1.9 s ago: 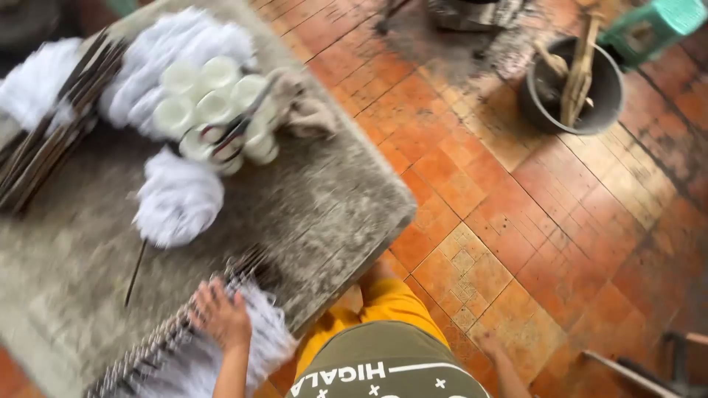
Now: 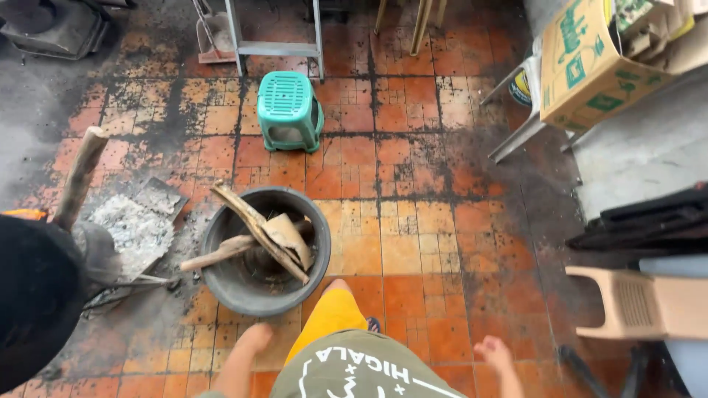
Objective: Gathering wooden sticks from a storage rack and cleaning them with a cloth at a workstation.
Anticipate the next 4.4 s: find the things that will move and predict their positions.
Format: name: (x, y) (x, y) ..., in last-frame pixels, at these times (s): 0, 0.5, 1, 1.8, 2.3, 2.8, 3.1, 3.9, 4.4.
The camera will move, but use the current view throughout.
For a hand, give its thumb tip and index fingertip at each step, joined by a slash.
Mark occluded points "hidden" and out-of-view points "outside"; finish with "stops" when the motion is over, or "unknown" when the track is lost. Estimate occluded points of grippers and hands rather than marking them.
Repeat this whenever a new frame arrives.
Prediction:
left hand: (271, 338)/(270, 334) (323, 141)/(323, 146) (357, 34)/(357, 40) outside outside outside outside outside outside

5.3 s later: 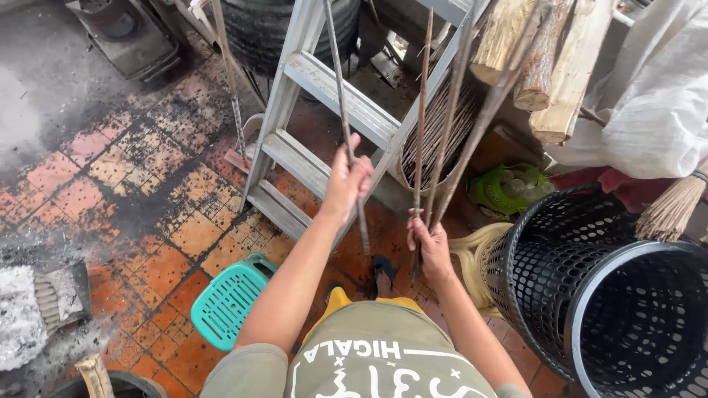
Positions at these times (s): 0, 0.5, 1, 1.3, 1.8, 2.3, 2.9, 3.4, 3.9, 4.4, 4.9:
bundle of thin wooden sticks: (442, 155) (438, 156) (432, 157) (437, 146) (428, 147) (442, 145) (431, 141) (398, 132) (351, 123) (375, 106) (372, 127)
left hand: (366, 160)/(363, 141) (337, 156)/(344, 145) (334, 153)/(338, 134) (332, 134)/(331, 142) (389, 137)/(386, 135) (376, 124)/(372, 124) (356, 117)/(366, 122) (405, 134)/(400, 136) (368, 113)/(373, 138) (389, 138)/(387, 129) (366, 140)/(362, 133)
right hand: (415, 219)/(412, 211) (420, 214)/(413, 201) (420, 212)/(413, 200) (418, 212)/(411, 199) (409, 213)/(400, 204) (434, 202)/(425, 190) (423, 199)/(417, 188) (405, 194)/(397, 185) (411, 198)/(398, 186) (408, 203)/(394, 191) (425, 190)/(413, 177)

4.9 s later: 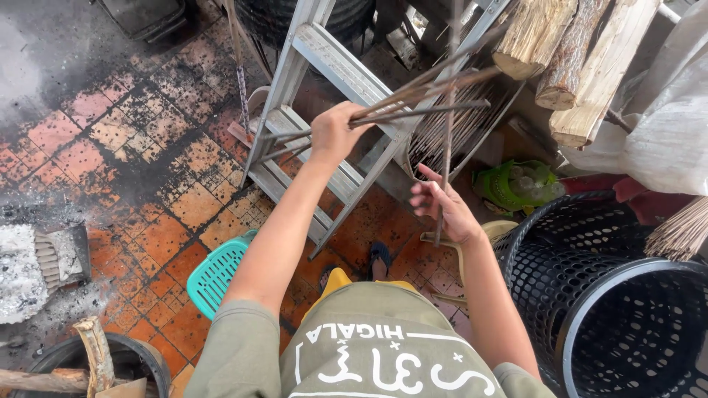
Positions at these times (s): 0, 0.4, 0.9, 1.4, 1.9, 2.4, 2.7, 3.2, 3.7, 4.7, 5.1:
bundle of thin wooden sticks: (382, 111) (352, 105) (355, 117) (384, 117) (408, 129) (415, 130) (414, 130) (407, 133) (397, 110) (423, 143) (415, 147)
few thin wooden sticks: hidden hidden hidden hidden hidden hidden hidden (463, 128) (485, 155) (445, 142) (446, 147)
left hand: (374, 125)/(370, 117) (362, 144)/(354, 137) (375, 134)/(364, 137) (397, 138)/(392, 153) (417, 141)/(416, 155) (423, 143)/(418, 150) (420, 144)/(416, 150) (415, 148)/(412, 154) (413, 128)/(407, 151) (445, 170)/(434, 165) (435, 156)/(431, 155)
right hand: (432, 184)/(421, 168) (429, 200)/(421, 188) (445, 195)/(430, 181) (444, 224)/(447, 216) (449, 152)/(455, 153) (452, 148)/(446, 152) (460, 134)/(455, 154) (449, 139)/(459, 147) (473, 188)/(459, 194) (414, 221)/(424, 205) (430, 220)/(441, 206)

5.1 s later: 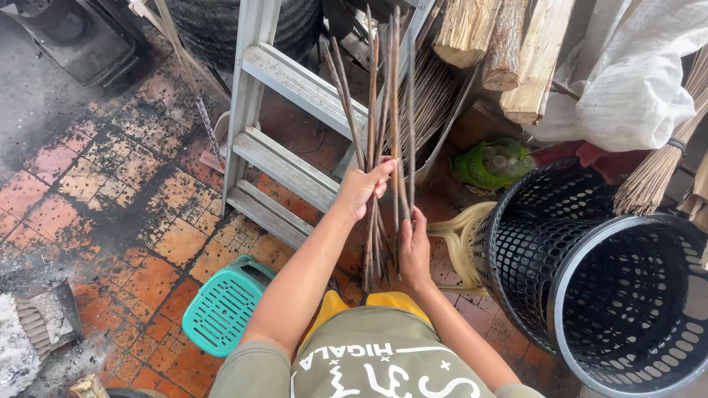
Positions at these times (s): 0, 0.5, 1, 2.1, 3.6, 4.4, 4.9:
bundle of thin wooden sticks: (376, 155) (352, 147) (347, 141) (323, 137) (348, 146) (354, 140) (357, 156)
few thin wooden sticks: (407, 149) (423, 140) (418, 133) (410, 137) (382, 138) (398, 138) (398, 148)
left hand: (396, 161)/(392, 161) (372, 144)/(370, 145) (364, 142)/(361, 145) (347, 135)/(340, 144) (377, 146)/(366, 154) (363, 135)/(369, 133) (376, 155)/(374, 147)
right hand: (405, 223)/(413, 206) (419, 214)/(407, 200) (411, 215)/(403, 194) (411, 191)/(395, 170) (382, 193)/(368, 190) (370, 193)/(376, 187) (382, 206)/(389, 216)

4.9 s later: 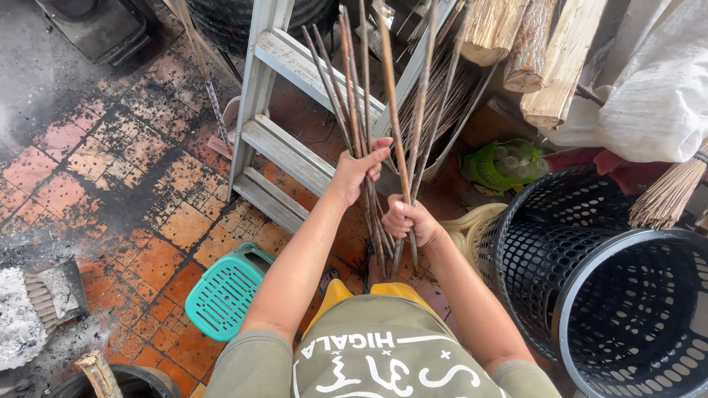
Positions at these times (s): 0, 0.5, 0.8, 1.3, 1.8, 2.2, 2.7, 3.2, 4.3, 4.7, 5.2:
bundle of thin wooden sticks: (371, 149) (382, 144) (352, 133) (319, 126) (316, 130) (326, 130) (322, 127) (288, 124) (315, 142) (326, 150) (330, 139)
pale wooden stick: hidden hidden hidden hidden hidden hidden (445, 121) (454, 138) (376, 130) (370, 140) (361, 163)
left hand: (391, 149)/(388, 141) (409, 151)/(400, 159) (374, 139)/(374, 150) (347, 145)/(347, 151) (344, 145)/(343, 149) (352, 142)/(351, 146) (349, 144)/(347, 150) (323, 155)/(321, 161) (357, 160)/(354, 154) (363, 158)/(358, 162) (359, 156)/(351, 150)
right hand: (393, 202)/(400, 213) (390, 179)/(383, 200) (425, 181)/(420, 192) (437, 116)/(438, 122) (428, 155)/(427, 149) (428, 146)/(431, 149) (436, 134)/(436, 143) (451, 161)/(443, 168) (395, 245)/(378, 250) (383, 236)/(362, 232) (387, 218)/(365, 211)

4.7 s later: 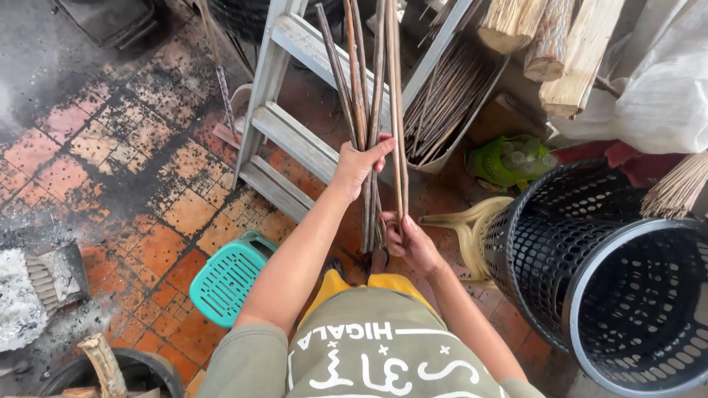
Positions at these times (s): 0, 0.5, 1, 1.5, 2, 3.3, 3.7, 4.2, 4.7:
bundle of thin wooden sticks: (361, 127) (364, 116) (343, 111) (364, 110) (350, 103) (351, 82) (354, 93) (347, 98) (346, 96)
pale wooden stick: (398, 122) (389, 144) (377, 118) (378, 150) (437, 167) hidden hidden hidden hidden
left hand: (397, 136)/(390, 140) (391, 134)/(383, 129) (379, 117)/(373, 116) (395, 116)/(386, 114) (373, 106)/(373, 105) (358, 87)/(355, 78) (341, 101)/(342, 90) (346, 99)/(342, 96) (364, 106)/(345, 103)
right hand: (407, 216)/(386, 212) (413, 198)/(391, 191) (411, 207)/(392, 199) (403, 217)/(399, 203) (447, 241)/(446, 240) (367, 139)/(369, 146) (359, 149)/(364, 149) (356, 158)/(360, 157) (354, 166)/(363, 165)

